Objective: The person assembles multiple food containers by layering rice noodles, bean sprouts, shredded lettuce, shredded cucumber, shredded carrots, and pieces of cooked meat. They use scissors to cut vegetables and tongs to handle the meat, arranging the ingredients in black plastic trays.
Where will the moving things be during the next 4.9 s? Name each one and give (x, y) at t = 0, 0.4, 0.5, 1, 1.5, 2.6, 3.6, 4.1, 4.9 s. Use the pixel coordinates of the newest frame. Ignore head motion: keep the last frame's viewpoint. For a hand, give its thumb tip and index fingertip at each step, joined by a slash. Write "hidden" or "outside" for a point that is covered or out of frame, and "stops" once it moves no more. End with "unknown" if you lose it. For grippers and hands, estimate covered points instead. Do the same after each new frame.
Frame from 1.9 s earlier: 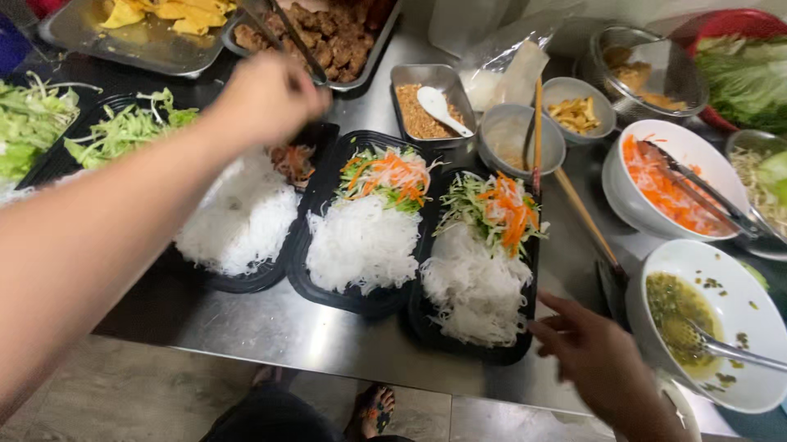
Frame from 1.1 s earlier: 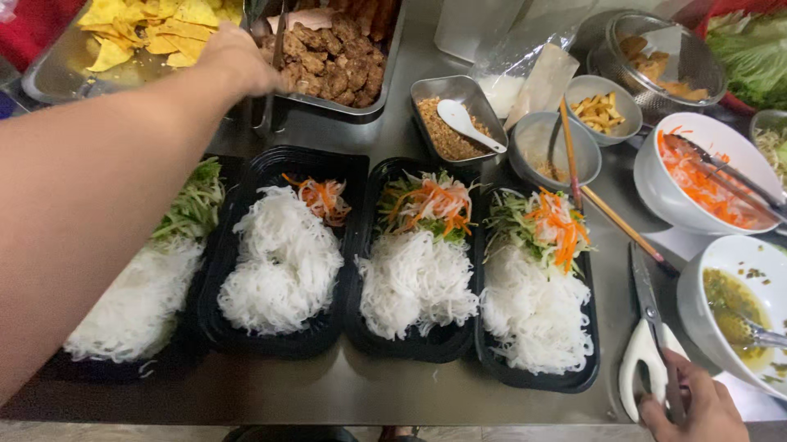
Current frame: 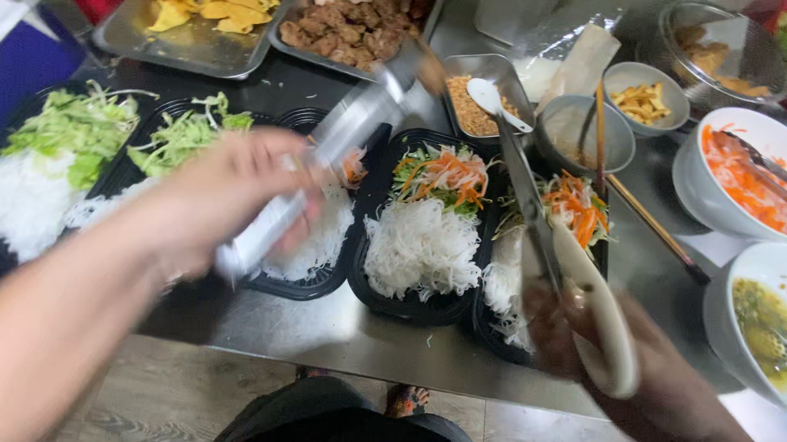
metal tongs: (322, 157) (351, 316) (344, 307) (295, 290) (297, 281) (322, 254) (359, 276) (348, 276) (313, 131)
white-handled kitchen scissors: (553, 258) (504, 326) (498, 324) (416, 355) (406, 366) (367, 348) (384, 308) (379, 328) (389, 414)
piece of grilled meat: (430, 70) (456, 253) (448, 255) (379, 274) (396, 274) (380, 247) (400, 244) (397, 255) (385, 255)
left hand: (312, 184)/(321, 191) (348, 323)/(352, 338) (342, 314)/(347, 327) (295, 287)/(298, 304) (294, 278)/(297, 298) (315, 253)/(311, 273) (365, 286)/(361, 295) (351, 290)/(351, 296) (293, 152)/(285, 137)
right hand: (572, 292)/(537, 287) (552, 320)/(487, 321) (537, 304)/(486, 323) (464, 296)/(424, 333) (442, 305)/(406, 334) (408, 314)/(389, 331) (441, 276)/(386, 308) (435, 303)/(384, 325) (456, 363)/(414, 364)

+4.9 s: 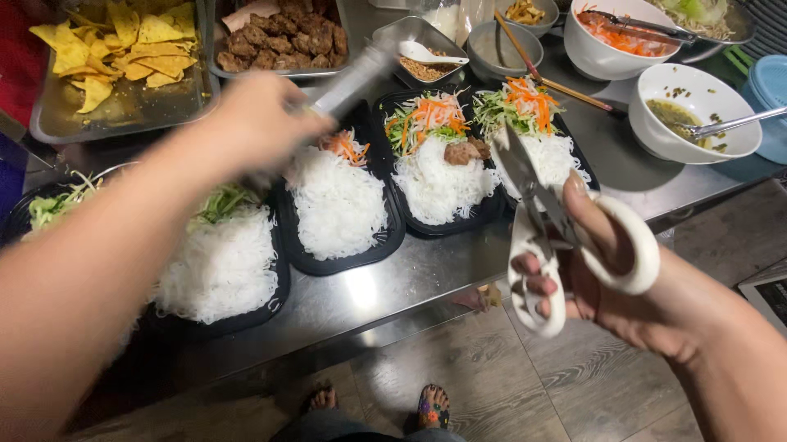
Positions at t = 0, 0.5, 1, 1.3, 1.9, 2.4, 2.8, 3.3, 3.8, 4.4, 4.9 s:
metal tongs: (326, 104) (293, 53) (320, 57) (310, 43) (291, 100) (395, 197) (389, 200) (362, 154) (263, 52) (261, 77) (367, 212)
white-handled kitchen scissors: (547, 221) (483, 191) (491, 199) (495, 200) (510, 204) (490, 209) (480, 194) (471, 185) (489, 228) (511, 243) (494, 224)
piece of grilled meat: hidden hidden hidden hidden (373, 3) (474, 128) (467, 121) (464, 131) stops
piece of grilled meat: hidden hidden hidden hidden hidden hidden hidden hidden hidden (336, 41) (465, 141)
left hand: (319, 128)/(298, 123) (292, 84)/(269, 74) (308, 97)/(297, 75) (289, 94)/(286, 86) (298, 106)/(300, 122) (404, 208)/(398, 220) (406, 204)/(398, 218) (373, 167)/(365, 184) (281, 55)/(256, 59) (267, 81)/(266, 89) (368, 213)/(373, 234)
right hand: (563, 180)/(520, 217) (497, 155)/(470, 200) (498, 162)/(475, 198) (502, 166)/(474, 196) (545, 163)/(489, 206) (495, 186)/(473, 230) (493, 165)/(457, 224) (482, 144)/(457, 194) (489, 188)/(471, 223) (518, 205)/(493, 240) (496, 195)/(476, 237)

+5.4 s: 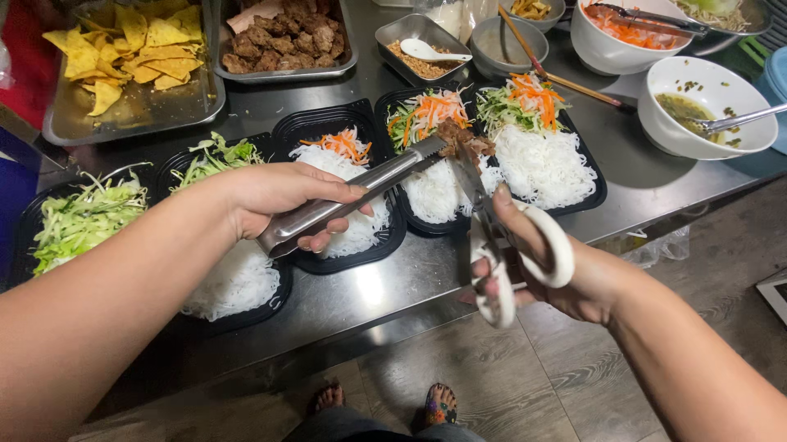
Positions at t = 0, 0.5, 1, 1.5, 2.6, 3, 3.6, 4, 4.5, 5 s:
metal tongs: (354, 193) (344, 181) (357, 199) (363, 196) (267, 65) (487, 176) (504, 208) (505, 195) (481, 171) (484, 165)
white-handled kitchen scissors: (496, 227) (489, 219) (493, 215) (507, 223) (543, 194) (583, 205) (564, 209) (577, 204) (574, 204) (588, 205)
piece of grilled meat: (455, 138) (451, 142) (452, 146) (453, 149) (463, 167) stops
piece of grilled meat: hidden hidden hidden hidden (327, 24) (598, 109) (588, 146) (603, 137) (582, 126) (572, 137)
left hand: (355, 193)/(366, 215) (345, 184)/(350, 208) (357, 197)/(367, 218) (370, 202)/(359, 215) (289, 72)/(275, 81) (496, 181)/(488, 196) (516, 212)/(507, 230) (516, 198)/(507, 216) (492, 175)/(481, 189) (488, 186)/(471, 183)
right hand: (494, 198)/(477, 242) (488, 191)/(473, 232) (486, 178)/(476, 237) (494, 195)/(498, 244) (552, 160)/(517, 210) (638, 163)/(549, 210) (572, 174)/(540, 210) (608, 159)/(553, 224) (581, 163)/(555, 220) (584, 167)/(559, 220)

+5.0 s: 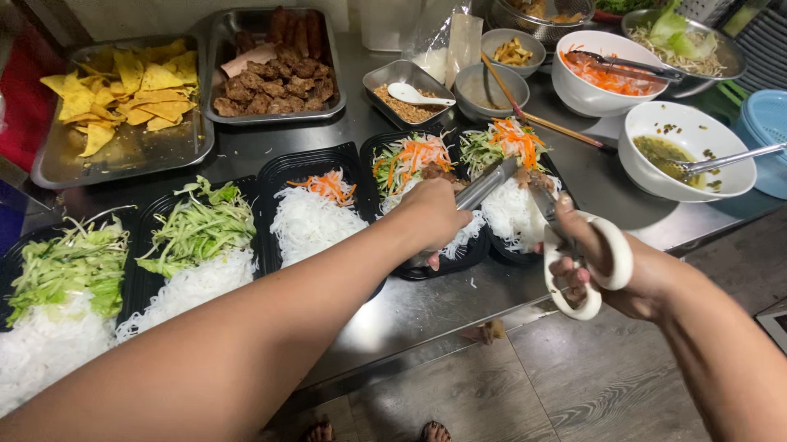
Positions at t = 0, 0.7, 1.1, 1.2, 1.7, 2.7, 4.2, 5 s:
metal tongs: (467, 199) (239, 95) (291, 106) (293, 106) (347, 116) (472, 242) (457, 167) (251, 73)
white-handled kitchen scissors: (568, 239) (589, 239) (556, 230) (561, 231) (577, 232) (586, 275) (649, 252) (576, 245)
piece of grilled meat: hidden hidden hidden hidden hidden (561, 191) (549, 206) (549, 206)
left hand: (471, 219)/(455, 215) (263, 100)/(254, 111) (287, 119)/(265, 124) (277, 113)/(267, 121) (355, 121)/(354, 131) (479, 244)/(476, 262) (449, 191)/(427, 190) (253, 87)/(224, 95)
right hand: (563, 202)/(542, 253) (593, 207)/(579, 264) (544, 201)/(538, 253) (543, 203)/(537, 253) (603, 200)/(540, 243) (581, 240)/(561, 285) (641, 210)/(611, 264) (563, 210)/(545, 256)

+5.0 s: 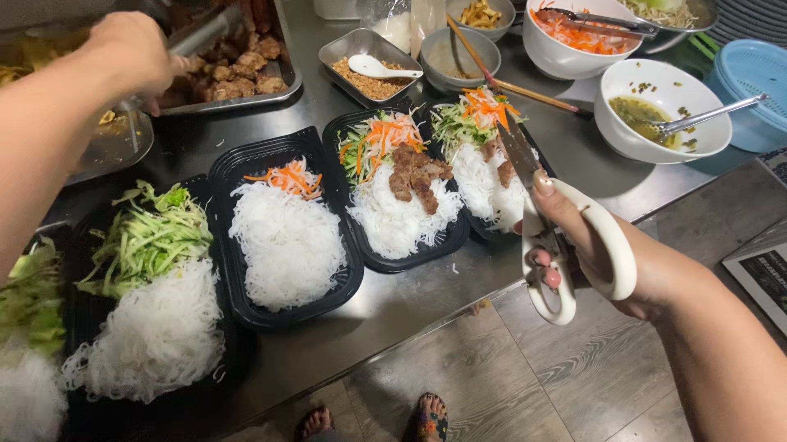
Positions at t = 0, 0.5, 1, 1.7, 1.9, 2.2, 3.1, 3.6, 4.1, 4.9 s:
metal tongs: (184, 52) (425, 151) (405, 138) (443, 215) (444, 215) (444, 220) (440, 211) (434, 216) (450, 201) (256, 85)
white-handled kitchen scissors: (551, 215) (565, 224) (588, 243) (580, 225) (578, 231) (545, 225) (555, 227) (556, 225) (580, 229) (553, 163)
piece of grilled meat: hidden (508, 149) (512, 155) (508, 148) (517, 139) (509, 158) (514, 156) (510, 153) (510, 164) (492, 162)
left hand: (189, 67)/(157, 79) (389, 169)/(387, 142) (378, 173)/(373, 159) (458, 212)/(456, 234) (451, 213)/(452, 235) (455, 219)/(452, 239) (443, 205)/(451, 231) (443, 220)/(435, 238) (455, 226)/(432, 236) (265, 97)/(257, 115)
right hand: (537, 180)/(521, 228) (587, 191)/(533, 240) (576, 206)/(559, 259) (556, 206)/(572, 261) (567, 191)/(551, 246) (530, 188)/(527, 238) (543, 188)/(530, 242) (530, 194)/(539, 245) (562, 205)/(571, 251) (520, 156)/(543, 206)

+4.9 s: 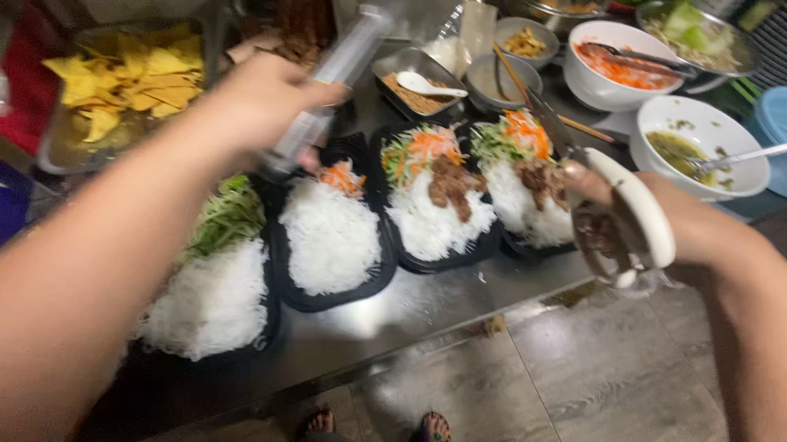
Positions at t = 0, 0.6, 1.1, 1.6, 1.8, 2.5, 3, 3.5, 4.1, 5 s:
metal tongs: (326, 92) (274, 98) (273, 95) (283, 105) (281, 82) (270, 94) (280, 84) (190, 272) (212, 300) (197, 332)
white-handled kitchen scissors: (596, 190) (444, 170) (471, 185) (438, 175) (428, 177) (441, 179) (434, 180) (401, 232) (379, 264) (364, 295)
piece of grilled meat: hidden hidden (339, 95) (340, 91) (340, 90) (341, 85) (346, 53) (315, 174) (315, 198) (303, 230)
left hand: (333, 103)/(321, 119) (282, 96)/(264, 105) (287, 91)/(280, 111) (289, 98)/(285, 121) (293, 91)/(272, 104) (284, 87)/(280, 118) (287, 82)/(284, 107) (206, 260)/(202, 291) (220, 293)/(216, 326) (212, 319)/(208, 355)
right hand: (564, 181)/(582, 231) (423, 167)/(450, 199) (448, 188)/(475, 219) (421, 160)/(426, 189) (410, 168)/(422, 203) (424, 171)/(438, 205) (423, 165)/(426, 198) (393, 210)/(378, 258) (365, 243)/(369, 297) (343, 280)/(354, 316)

